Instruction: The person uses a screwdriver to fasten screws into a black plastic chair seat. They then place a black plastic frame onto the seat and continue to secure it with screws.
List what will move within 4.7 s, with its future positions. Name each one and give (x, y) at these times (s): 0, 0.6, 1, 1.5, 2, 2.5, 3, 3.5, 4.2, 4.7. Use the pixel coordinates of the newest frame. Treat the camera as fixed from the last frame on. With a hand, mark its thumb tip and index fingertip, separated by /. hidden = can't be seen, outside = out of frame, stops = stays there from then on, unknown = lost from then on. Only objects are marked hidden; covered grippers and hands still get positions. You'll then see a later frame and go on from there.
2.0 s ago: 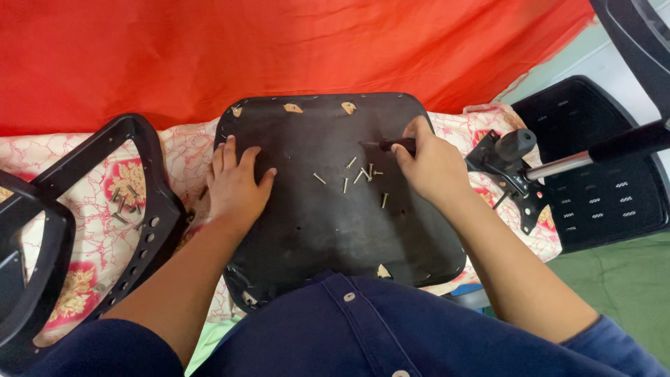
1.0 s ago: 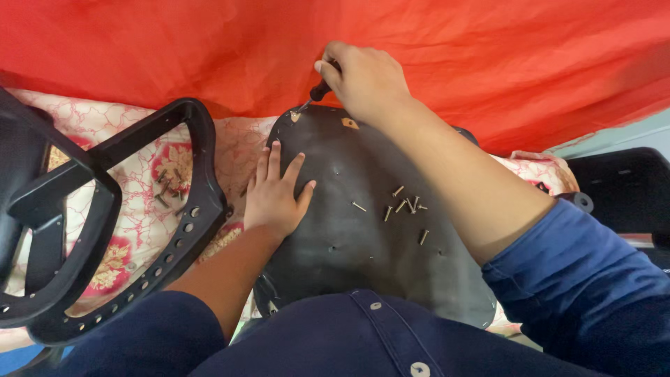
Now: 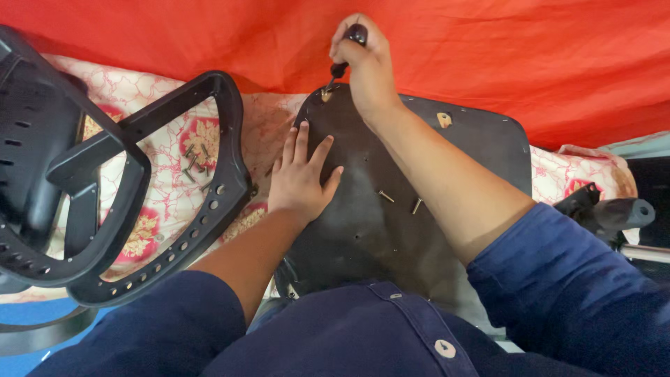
black-handled screwdriver: (341, 63) (349, 60) (341, 52) (354, 61) (356, 63) (334, 65) (335, 66) (338, 63) (336, 63) (333, 70)
left hand: (338, 171)/(328, 136) (341, 171)/(331, 135) (342, 170)/(333, 134) (341, 169)/(331, 134) (341, 172)/(332, 136) (342, 173)/(332, 137) (343, 173)/(332, 138) (343, 172)/(333, 138) (342, 174)/(331, 138) (344, 195)/(330, 139)
right hand: (342, 49)/(339, 43) (360, 23)/(354, 34) (346, 12)/(356, 30) (390, 23)/(361, 34) (381, 30)/(382, 59) (341, 50)/(344, 33) (345, 62)/(348, 36) (345, 65)/(350, 36) (339, 68)/(347, 38) (322, 41)/(347, 56)

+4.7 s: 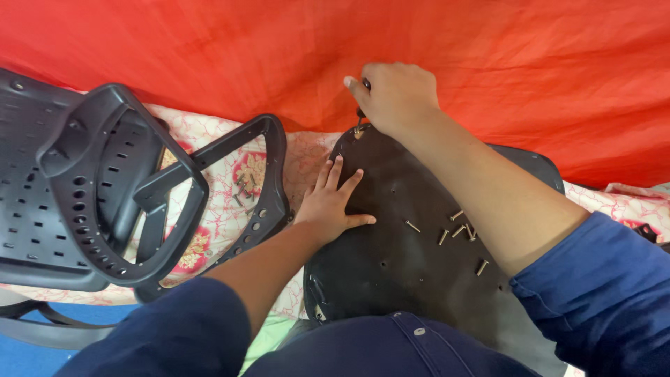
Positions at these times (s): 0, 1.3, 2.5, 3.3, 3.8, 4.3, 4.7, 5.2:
left hand: (371, 223)/(359, 170) (357, 196)/(328, 182) (350, 204)/(318, 170) stops
right hand: (352, 85)/(375, 96) (365, 87)/(376, 93) (361, 70)/(349, 81) (356, 65)/(369, 77) (371, 60)/(360, 89) (374, 58)/(359, 87) (364, 68)/(371, 78) (353, 68)/(345, 87)

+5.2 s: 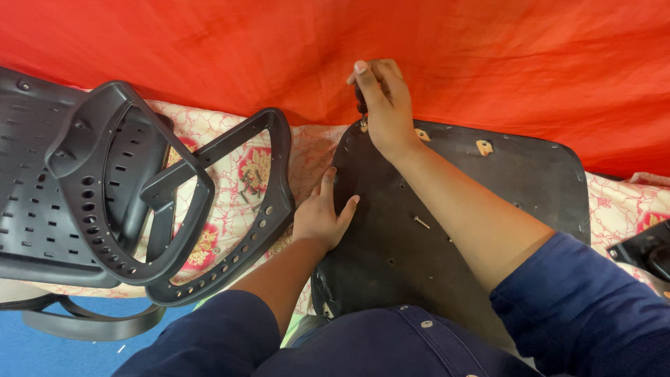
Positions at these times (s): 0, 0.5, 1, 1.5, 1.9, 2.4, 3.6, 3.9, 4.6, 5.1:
black-handled screwdriver: (362, 105) (371, 115) (379, 104) (378, 108) (372, 97) (374, 105) (375, 101) (370, 100) (367, 104) (367, 107)
right hand: (361, 65)/(353, 85) (366, 79)/(390, 91) (374, 85)/(396, 81) (379, 99)/(398, 82) (374, 96)/(381, 75) (373, 102)/(387, 78) (372, 100)/(401, 81) (372, 87)/(384, 76) (363, 87)/(384, 77) (360, 88)/(387, 82)

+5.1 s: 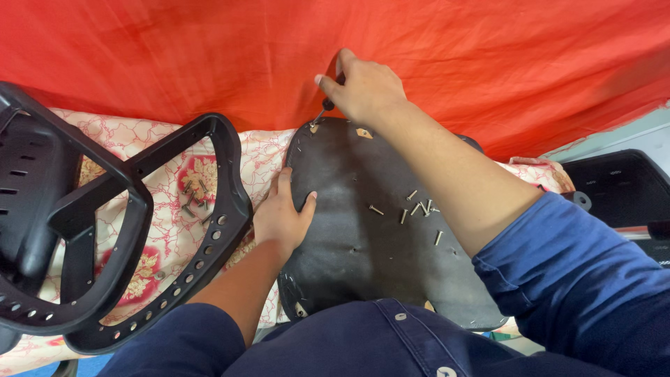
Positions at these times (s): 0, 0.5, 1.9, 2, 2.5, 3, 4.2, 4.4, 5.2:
right hand: (323, 82)/(347, 78) (321, 84)/(342, 76) (325, 84)/(349, 75) (329, 77)/(349, 74) (330, 83)/(349, 74) (337, 77)/(354, 79) (330, 95)/(349, 76) (340, 91)/(351, 79) (325, 93)/(347, 76)

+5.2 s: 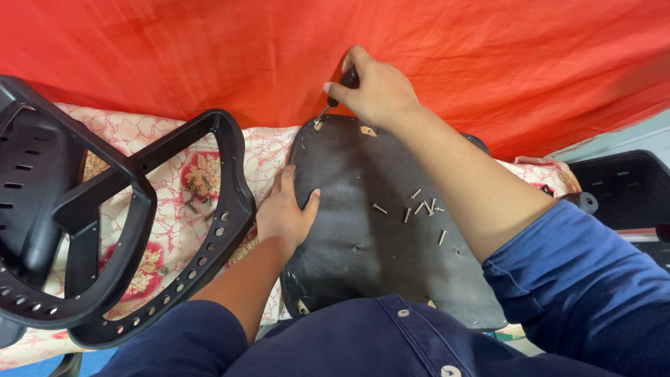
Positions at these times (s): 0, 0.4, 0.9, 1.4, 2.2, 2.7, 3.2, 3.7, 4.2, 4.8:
right hand: (330, 89)/(353, 73) (342, 97)/(356, 72) (344, 91)/(355, 66) (343, 85)/(352, 63) (338, 87)/(343, 63) (339, 94)/(346, 66) (340, 93)/(347, 68) (340, 93)/(352, 63) (340, 100)/(356, 71) (349, 97)/(342, 62)

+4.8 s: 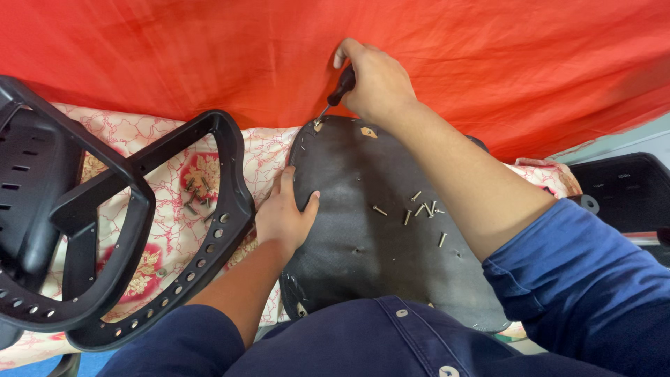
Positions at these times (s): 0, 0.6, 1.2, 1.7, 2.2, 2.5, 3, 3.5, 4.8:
right hand: (349, 98)/(342, 63) (335, 93)/(346, 63) (332, 81)/(352, 70) (336, 86)/(353, 67) (340, 103)/(352, 68) (340, 100)/(347, 75) (338, 86)/(354, 68) (334, 89)/(350, 70) (337, 80)/(352, 77)

